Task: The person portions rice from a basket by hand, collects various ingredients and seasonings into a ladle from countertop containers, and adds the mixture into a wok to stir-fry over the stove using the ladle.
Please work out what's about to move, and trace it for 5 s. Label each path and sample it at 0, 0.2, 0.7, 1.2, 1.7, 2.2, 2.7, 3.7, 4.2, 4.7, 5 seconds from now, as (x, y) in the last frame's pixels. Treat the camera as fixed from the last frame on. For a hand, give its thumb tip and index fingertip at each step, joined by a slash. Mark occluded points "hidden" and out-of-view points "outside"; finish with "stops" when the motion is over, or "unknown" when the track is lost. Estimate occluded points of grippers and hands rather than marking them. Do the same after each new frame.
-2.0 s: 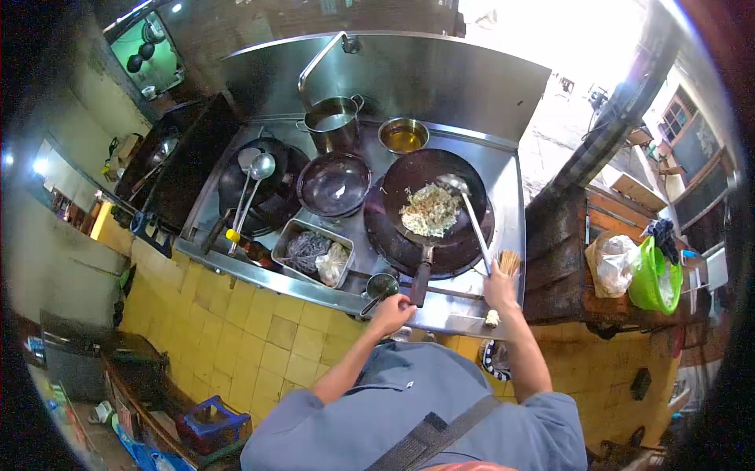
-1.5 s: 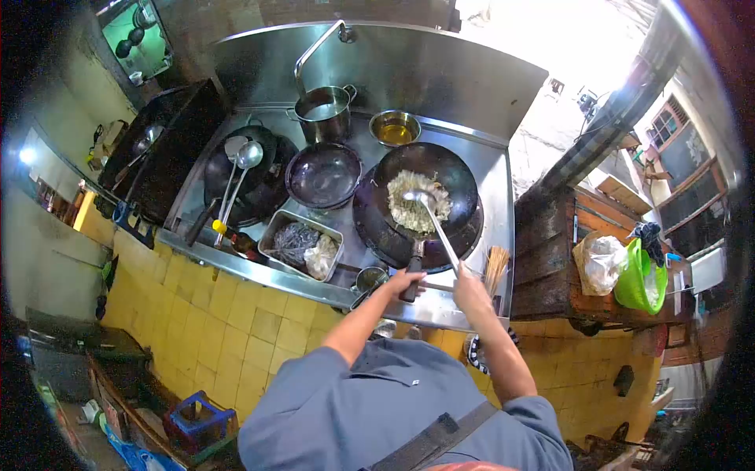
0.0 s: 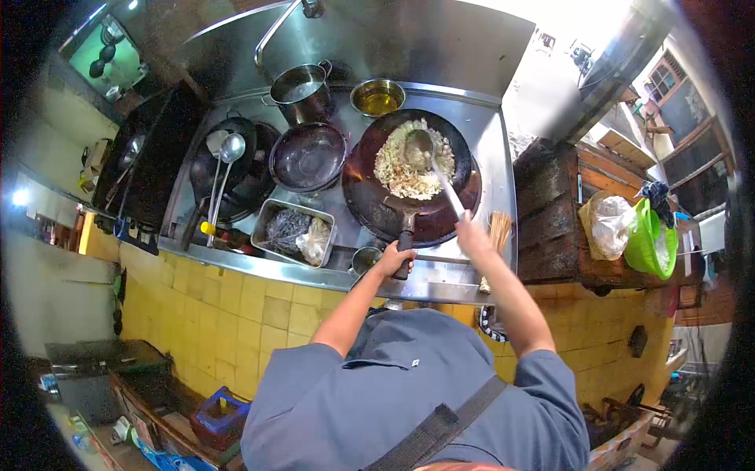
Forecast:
large black wok with handle: (414, 162) (412, 164) (428, 184) (443, 194) (423, 169) (423, 172) (427, 210) (408, 166) (401, 196) (416, 186) (413, 175)
long-handled steel ladle: (440, 174) (447, 187) (432, 210) (462, 206) (462, 189) (435, 200) (447, 215) (439, 191) (430, 210) (448, 203) (460, 174)
left hand: (416, 252)/(410, 249) (415, 250)/(409, 249) (427, 250)/(425, 257) (428, 276)/(425, 285) (410, 251)/(403, 250) (419, 245)/(417, 250) (443, 285)/(438, 295) (414, 250)/(407, 249) (438, 252)/(439, 261) (427, 264)/(427, 272) (421, 258)/(418, 262)
right hand: (464, 224)/(471, 222) (476, 223)/(481, 217) (496, 264)/(488, 240) (498, 266)/(494, 241) (482, 229)/(483, 225) (461, 236)/(465, 237) (505, 274)/(491, 248) (468, 224)/(471, 216) (500, 262)/(493, 240) (505, 263)/(493, 235) (504, 248)/(505, 226)

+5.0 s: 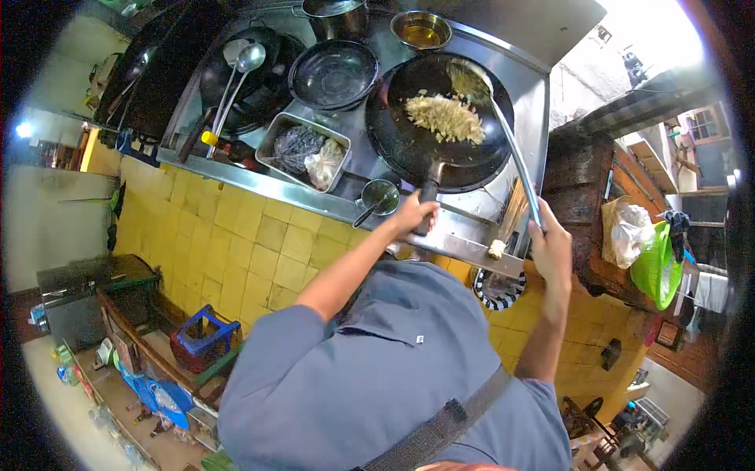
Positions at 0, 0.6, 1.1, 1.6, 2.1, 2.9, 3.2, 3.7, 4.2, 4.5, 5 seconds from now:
large black wok with handle: (448, 114) (450, 106) (450, 106) (450, 106) (450, 106) (450, 106) (450, 105) (450, 131) (454, 123) (453, 121) (447, 114)
long-handled steel ladle: (505, 126) (478, 135) (477, 147) (479, 152) (475, 150) (499, 136) (475, 133) (474, 163) (481, 157) (480, 141) (459, 145)
left hand: (440, 204)/(434, 208) (533, 299)/(579, 276) (572, 350)/(586, 337) (595, 378)/(598, 364) (525, 388)/(523, 384) (424, 217)/(414, 197) (428, 204)/(414, 189) (472, 200)/(468, 209) (447, 211)/(442, 219) (438, 215)/(432, 216) (451, 198)/(447, 203)
right hand: (533, 220)/(540, 197) (484, 193)/(494, 189) (485, 209)/(493, 208) (484, 211)/(493, 210) (479, 213)/(489, 207) (487, 210)/(502, 191) (502, 221)/(506, 197) (529, 238)/(524, 205) (520, 240)/(519, 210) (506, 205)/(507, 196) (491, 197)/(494, 186)

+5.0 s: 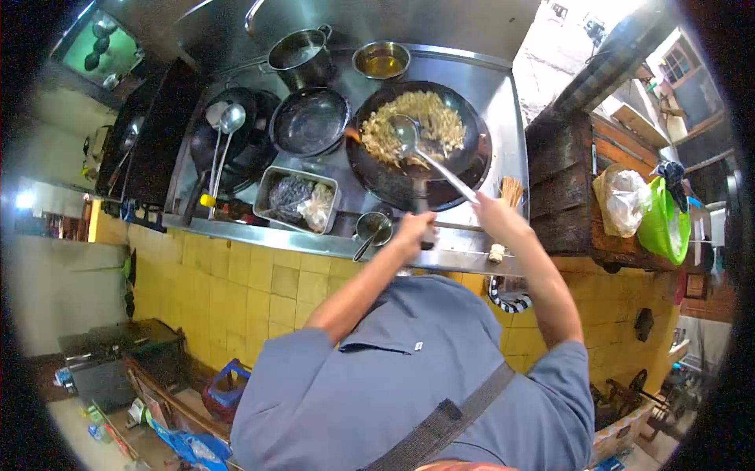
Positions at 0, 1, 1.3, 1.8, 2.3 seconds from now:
large black wok with handle: (416, 137) (420, 141) (416, 125) (412, 130) (408, 167)
long-handled steel ladle: (434, 164) (452, 157) (460, 136) (429, 159) (438, 176)
left hand: (437, 215)/(434, 221) (433, 236)/(428, 238) (426, 218)/(418, 214) (437, 215)/(436, 221) (461, 254)/(459, 263)
right hand: (474, 205)/(476, 193) (492, 209)/(491, 199) (488, 184)/(492, 180) (469, 197)/(475, 191) (509, 245)/(497, 214)

